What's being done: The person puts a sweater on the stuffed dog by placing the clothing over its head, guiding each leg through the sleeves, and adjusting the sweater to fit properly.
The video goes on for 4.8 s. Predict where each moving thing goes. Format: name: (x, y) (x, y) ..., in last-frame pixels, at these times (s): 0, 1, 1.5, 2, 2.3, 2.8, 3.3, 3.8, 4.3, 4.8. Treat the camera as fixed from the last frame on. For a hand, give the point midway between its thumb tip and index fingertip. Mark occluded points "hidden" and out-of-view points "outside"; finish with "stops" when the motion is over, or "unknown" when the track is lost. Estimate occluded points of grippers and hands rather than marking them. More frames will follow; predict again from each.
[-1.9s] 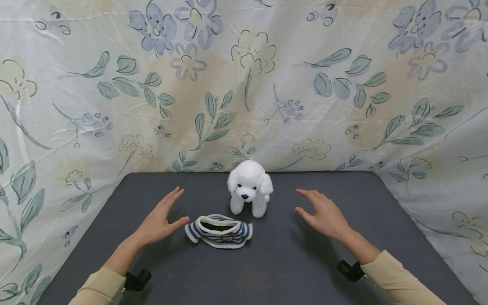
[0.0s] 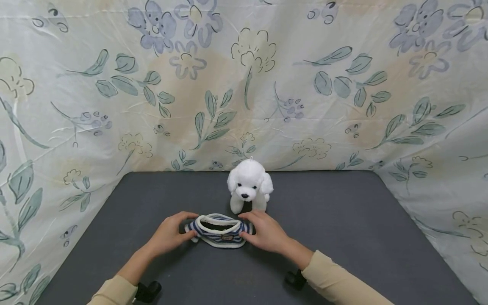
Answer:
blue and white striped sweater: (220, 231) (220, 232) (221, 221) (225, 199) (233, 182) (247, 164) (250, 160) (250, 165) stops
left hand: (198, 225) (197, 226) (194, 215) (197, 196) (204, 178) (219, 159) (225, 152) (225, 155) (226, 159) (227, 159)
right hand: (241, 227) (244, 226) (248, 215) (257, 189) (264, 173) (276, 153) (279, 150) (276, 158) (276, 160) (271, 170)

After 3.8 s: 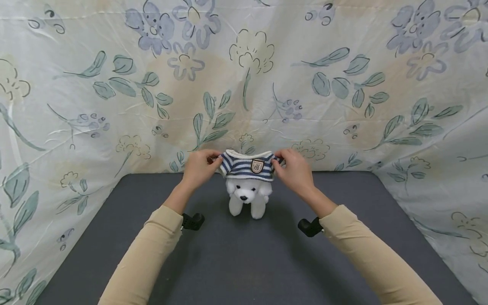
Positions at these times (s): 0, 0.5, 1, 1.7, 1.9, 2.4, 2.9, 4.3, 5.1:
blue and white striped sweater: (249, 166) (249, 169) (249, 168) (248, 169) (248, 169) (247, 175) (246, 187) (247, 192) (247, 196)
left hand: (224, 156) (225, 161) (226, 161) (238, 180) (236, 178) (231, 185) (228, 199) (235, 204) (243, 176)
right hand: (275, 159) (274, 161) (270, 172) (265, 184) (264, 183) (264, 193) (263, 205) (265, 206) (255, 178)

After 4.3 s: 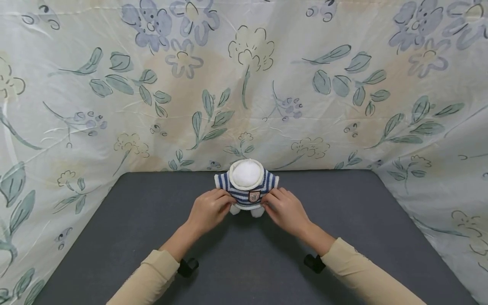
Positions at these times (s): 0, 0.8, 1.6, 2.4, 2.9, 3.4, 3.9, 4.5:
blue and white striped sweater: (246, 191) (247, 195) (248, 198) (248, 200) stops
left hand: (234, 203) (242, 175) (241, 178) (242, 179) (242, 180) (244, 180) stops
right hand: (265, 205) (255, 177) (259, 178) (259, 179) (258, 180) (260, 180) (260, 184) (264, 180)

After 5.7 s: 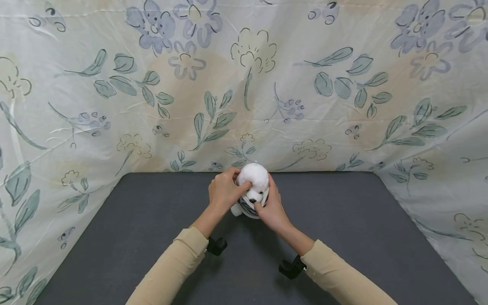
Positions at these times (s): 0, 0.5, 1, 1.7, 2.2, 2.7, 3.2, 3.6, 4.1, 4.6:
left hand: (247, 178) (246, 178) (246, 178) (246, 179) (245, 179) (245, 179) (245, 180) (243, 180) (236, 185) (236, 185)
right hand: (265, 188) (264, 189) (263, 188) (270, 184) (271, 188) (274, 178) (259, 175) stops

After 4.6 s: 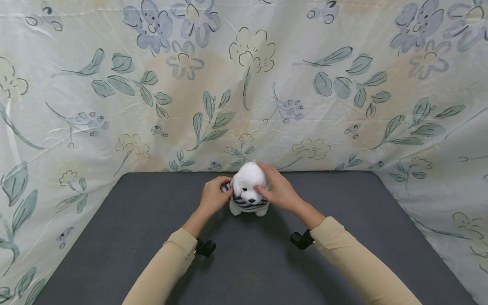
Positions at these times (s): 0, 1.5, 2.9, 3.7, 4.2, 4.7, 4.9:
white stuffed dog: (249, 190) (251, 191) (253, 198) (256, 213) (253, 213) (250, 212) (247, 212)
blue and white striped sweater: (247, 203) (250, 206) (252, 206) (255, 202) (252, 193) stops
left hand: (235, 185) (241, 188) (245, 194) (246, 200) (241, 197) (233, 189) (237, 186)
right hand: (257, 176) (263, 190) (263, 189) (266, 193) (268, 196) (266, 194) (264, 193)

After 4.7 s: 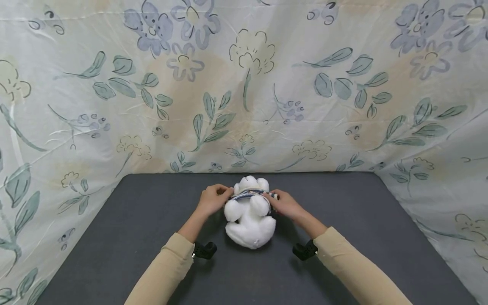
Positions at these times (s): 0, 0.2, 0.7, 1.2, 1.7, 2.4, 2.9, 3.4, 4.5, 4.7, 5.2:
left hand: (234, 190) (238, 187) (243, 196) (244, 193) (245, 192) (244, 196) (253, 199) (257, 197) (256, 204) stops
right hand: (267, 195) (265, 194) (264, 193) (255, 193) (255, 198) (258, 195) (251, 197) (249, 200) (261, 196) (264, 199) (260, 202)

